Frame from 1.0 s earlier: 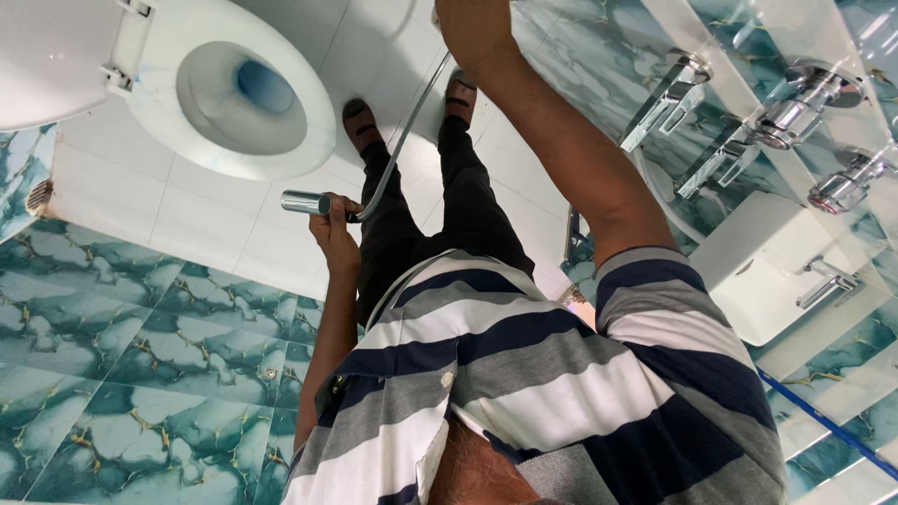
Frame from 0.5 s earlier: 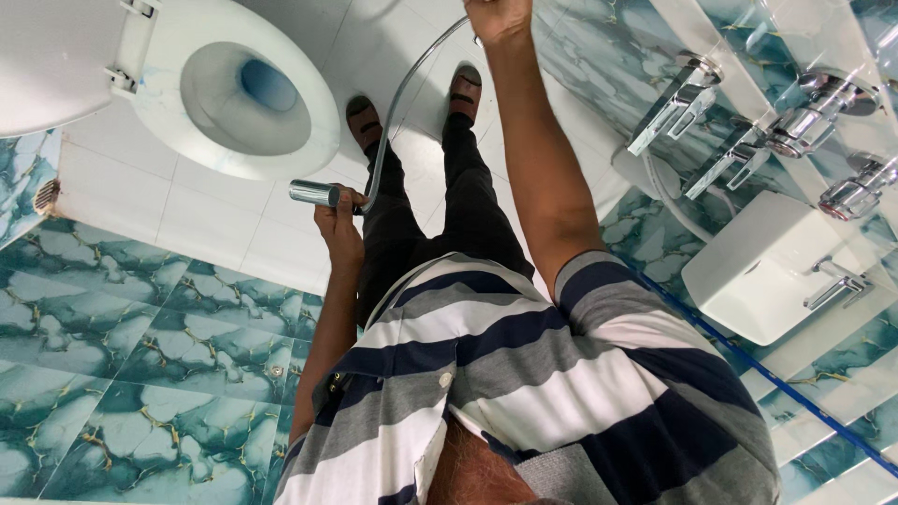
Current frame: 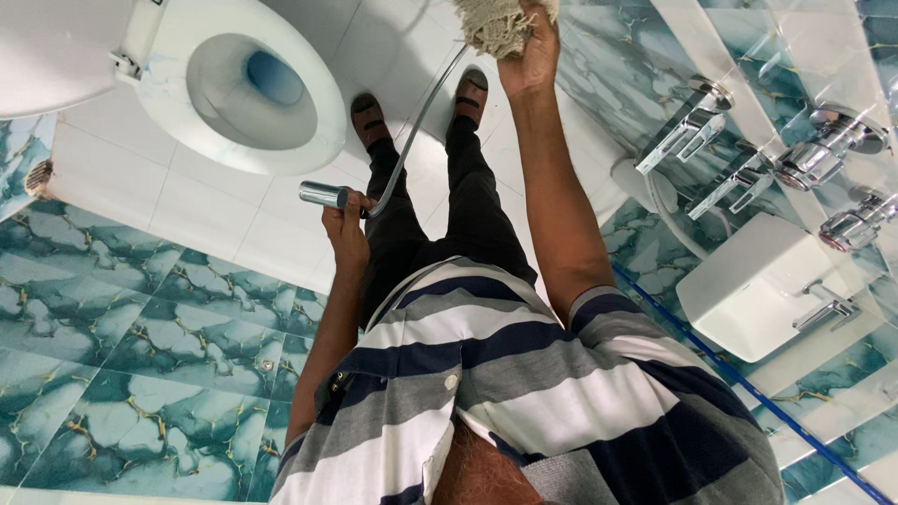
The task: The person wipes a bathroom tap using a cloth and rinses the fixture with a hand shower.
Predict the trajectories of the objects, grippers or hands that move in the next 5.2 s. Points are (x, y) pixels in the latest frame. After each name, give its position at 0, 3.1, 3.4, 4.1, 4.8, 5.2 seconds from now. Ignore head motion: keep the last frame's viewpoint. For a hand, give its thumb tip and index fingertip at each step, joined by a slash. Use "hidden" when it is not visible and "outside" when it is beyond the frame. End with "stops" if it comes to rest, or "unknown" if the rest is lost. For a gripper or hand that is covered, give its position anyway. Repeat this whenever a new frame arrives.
chrome hand shower with hose: (334, 196) (323, 192) (321, 181) (398, 208) (499, 243) (491, 252)
beige knitted cloth: (494, 24) (495, 12) (486, 51) (460, 169) (542, 247) (553, 264)
left hand: (353, 194)/(361, 200) (340, 185)/(353, 194) (342, 179)/(352, 185) (445, 177)/(435, 155) (491, 263)/(489, 232) (482, 274)/(482, 260)

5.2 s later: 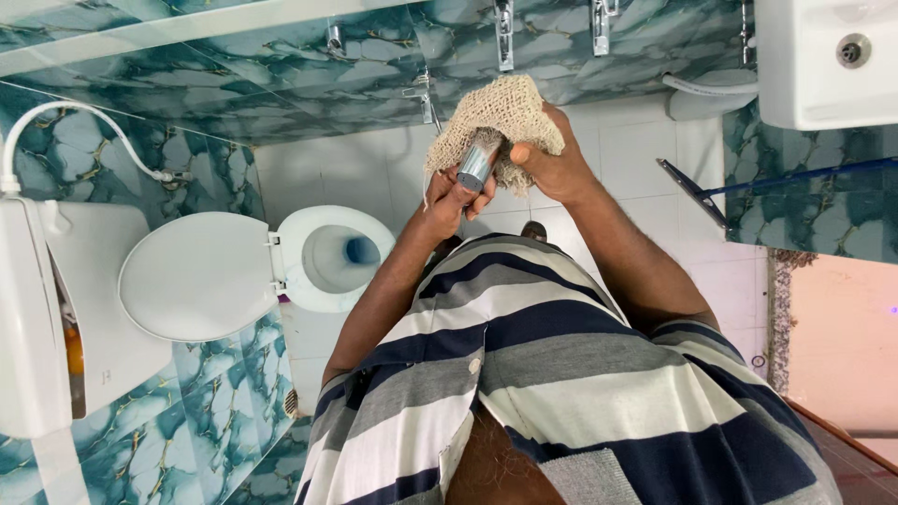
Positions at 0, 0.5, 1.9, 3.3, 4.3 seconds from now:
chrome hand shower with hose: (477, 164) (489, 95) (474, 55) hidden hidden
beige knitted cloth: (498, 119) (540, 109) (510, 131) (524, 105) (536, 117)
left hand: (469, 181)/(493, 183) (473, 112)/(502, 122) (460, 95)/(492, 94) (493, 120)/(493, 107) (507, 123)/(490, 120)
right hand: (517, 148)/(499, 103) (509, 126)/(555, 77) (487, 136)/(527, 114) (517, 138)/(516, 111) (538, 132)/(528, 98)

